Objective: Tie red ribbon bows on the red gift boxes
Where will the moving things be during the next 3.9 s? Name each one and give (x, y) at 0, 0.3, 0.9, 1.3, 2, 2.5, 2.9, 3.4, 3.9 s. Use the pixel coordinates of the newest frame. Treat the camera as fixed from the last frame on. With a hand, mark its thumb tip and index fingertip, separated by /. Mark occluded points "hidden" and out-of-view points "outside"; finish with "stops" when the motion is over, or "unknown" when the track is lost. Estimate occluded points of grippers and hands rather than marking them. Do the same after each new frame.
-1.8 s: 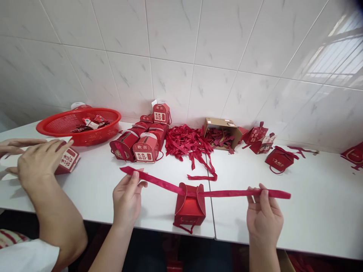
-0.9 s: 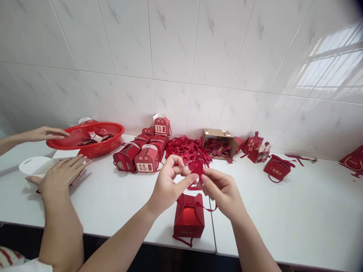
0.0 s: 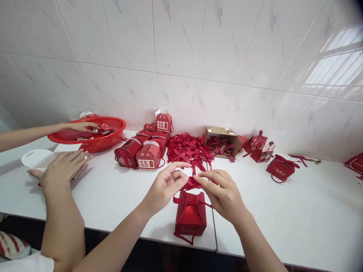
small dark red gift box: (191, 215) (191, 215) (191, 215) (192, 212) (195, 220) (195, 215) stops
red satin ribbon: (192, 189) (194, 188) (191, 203) (192, 204) (196, 207) (196, 204) (197, 207) (200, 204) (200, 203)
left hand: (189, 179)/(191, 168) (165, 187)/(164, 183) (181, 204)/(179, 197) (182, 201)/(176, 199) (192, 208)/(196, 214) (189, 206)/(192, 203) (184, 206)/(185, 210) (196, 197)/(202, 203) (195, 197)/(203, 200)
right hand: (207, 184)/(193, 179) (233, 197)/(230, 196) (216, 202)/(211, 193) (206, 203)/(207, 194) (208, 204)/(211, 215) (213, 206)/(211, 212) (214, 211)/(216, 208) (203, 212)/(202, 202) (206, 209)/(200, 203)

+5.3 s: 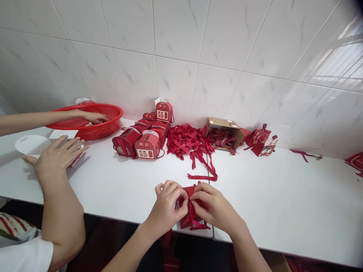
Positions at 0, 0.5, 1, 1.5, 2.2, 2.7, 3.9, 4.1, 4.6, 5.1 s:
small dark red gift box: (191, 209) (191, 209) (192, 209) (191, 208) (192, 206) (190, 205) (181, 208) (181, 208) (187, 204) (174, 203)
red satin ribbon: (190, 202) (191, 203) (192, 202) (191, 198) (190, 198) (188, 193) (188, 192) (180, 177) (195, 123) hidden
left hand: (183, 199)/(186, 202) (182, 199)/(184, 202) (187, 199)/(191, 201) (187, 200)/(191, 195) (183, 194)/(185, 199) (174, 189)/(175, 193) (169, 185)/(171, 191) (179, 159)/(182, 163) (187, 108)/(193, 80) (178, 220)/(155, 186)
right hand: (196, 203)/(190, 204) (197, 204)/(197, 205) (197, 201)/(195, 202) (197, 204)/(192, 200) (199, 201)/(195, 201) (206, 193)/(203, 195) (238, 190)/(227, 194) (200, 230)/(204, 185) (188, 220)/(208, 185) (178, 209)/(197, 186)

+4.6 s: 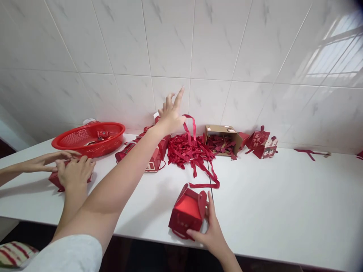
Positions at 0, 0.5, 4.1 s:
small dark red gift box: (188, 212) (175, 212) hidden
left hand: (181, 120)/(184, 95) (181, 230)/(157, 197) outside/(106, 270)
right hand: (191, 229)/(209, 192) (180, 218)/(198, 194) (206, 211)/(207, 204)

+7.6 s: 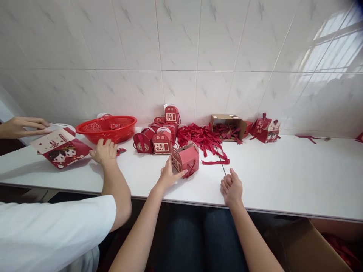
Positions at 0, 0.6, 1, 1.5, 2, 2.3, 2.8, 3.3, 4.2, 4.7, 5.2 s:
pinkish-red gift box with rounded flaps: (185, 161) (189, 162) (195, 169) (197, 172) (199, 172) (199, 174) (200, 176) (196, 176) stops
red satin ribbon: (222, 162) (222, 159) (219, 158) (218, 164) (216, 190) (216, 190) (216, 190) (216, 190) (217, 182) (217, 179) (240, 171)
left hand: (185, 170)/(174, 152) (186, 175)/(176, 154) (188, 182)/(182, 156) (189, 185)/(185, 157) (190, 186)/(188, 158) (189, 190)/(185, 159) (190, 192)/(186, 160) (194, 198)/(192, 162) (195, 173)/(198, 158) (194, 174)/(202, 163) (192, 172)/(201, 163)
right hand: (230, 167)/(231, 185) (209, 164)/(209, 161) (211, 161)/(210, 164) (220, 159)/(221, 159) (211, 173)/(206, 173) (206, 181)/(205, 152) (206, 193)/(208, 155) (203, 181)/(206, 170) (208, 173)/(201, 167) (215, 177)/(211, 177) (244, 167)/(243, 160)

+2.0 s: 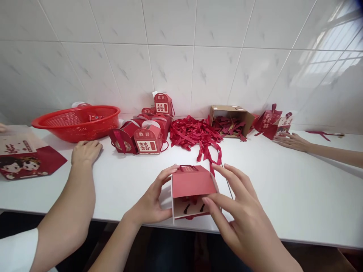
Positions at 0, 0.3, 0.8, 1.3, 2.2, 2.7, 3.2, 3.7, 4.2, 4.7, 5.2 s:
pinkish-red gift box with rounded flaps: (193, 193) (192, 196) (195, 198) (188, 201) (189, 201) (189, 197) (187, 196) (177, 196) (184, 200) (187, 203) (186, 203)
red satin ribbon: (214, 168) (214, 168) (214, 168) (214, 168) (217, 186) (218, 193) (247, 182) (244, 175) (234, 163) (245, 180) (243, 176)
left hand: (181, 208)/(177, 170) (179, 212)/(174, 169) (179, 222)/(176, 170) (182, 246)/(182, 179) (186, 193)/(193, 170) (185, 194)/(199, 177) (183, 191)/(197, 177) (171, 192)/(184, 176) (182, 193)/(195, 177) (190, 185)/(199, 175) (187, 185)/(198, 176)
right hand: (212, 200)/(204, 199) (203, 209)/(203, 166) (203, 224)/(207, 168) (198, 208)/(203, 190) (206, 195)/(196, 184) (215, 189)/(210, 188) (254, 176)/(252, 166) (200, 161)/(194, 158) (248, 137)/(247, 143) (207, 175)/(216, 190) (198, 180)/(206, 191)

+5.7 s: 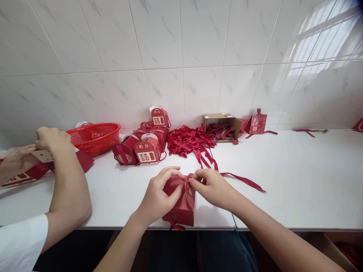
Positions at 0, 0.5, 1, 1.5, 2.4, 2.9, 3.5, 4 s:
pinkish-red gift box with rounded flaps: (179, 202) (179, 201) (178, 200) (184, 205) (186, 206) (187, 204) (190, 200) (190, 200)
red satin ribbon: (226, 175) (226, 176) (214, 184) (203, 190) (204, 190) (209, 186) (192, 183) (200, 180)
left hand: (180, 183)/(184, 180) (176, 174)/(177, 174) (173, 183)/(167, 166) (172, 191)/(168, 169) (175, 190)/(170, 170) (172, 178)/(176, 179) (137, 169)/(140, 162) (108, 150)/(122, 153)
right hand: (191, 181)/(194, 189) (186, 173)/(184, 170) unknown

